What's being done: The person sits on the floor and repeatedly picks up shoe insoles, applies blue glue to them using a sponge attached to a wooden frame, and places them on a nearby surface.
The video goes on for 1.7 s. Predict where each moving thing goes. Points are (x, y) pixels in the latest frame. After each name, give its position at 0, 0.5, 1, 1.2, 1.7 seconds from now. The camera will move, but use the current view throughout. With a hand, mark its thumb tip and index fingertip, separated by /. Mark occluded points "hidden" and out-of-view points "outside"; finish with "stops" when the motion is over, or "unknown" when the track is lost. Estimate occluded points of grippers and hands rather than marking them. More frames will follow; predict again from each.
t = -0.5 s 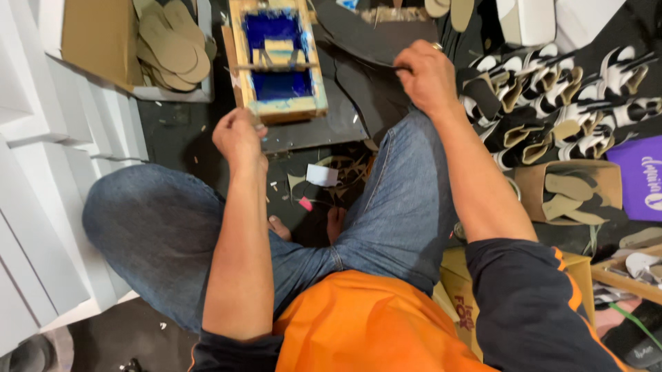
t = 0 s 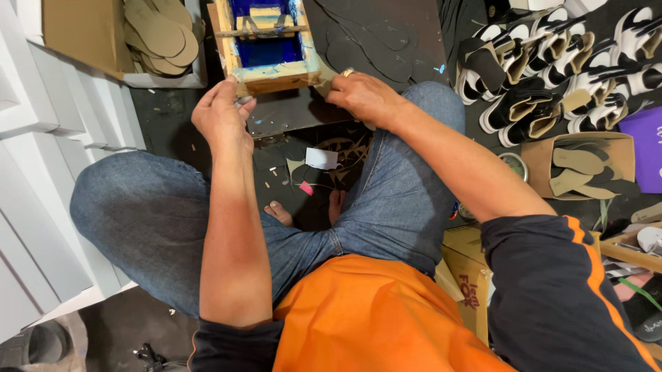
right hand: (344, 97)/(333, 96) (338, 83)/(334, 88) (326, 66)/(327, 69) (330, 68)/(327, 73) (336, 68)/(327, 71)

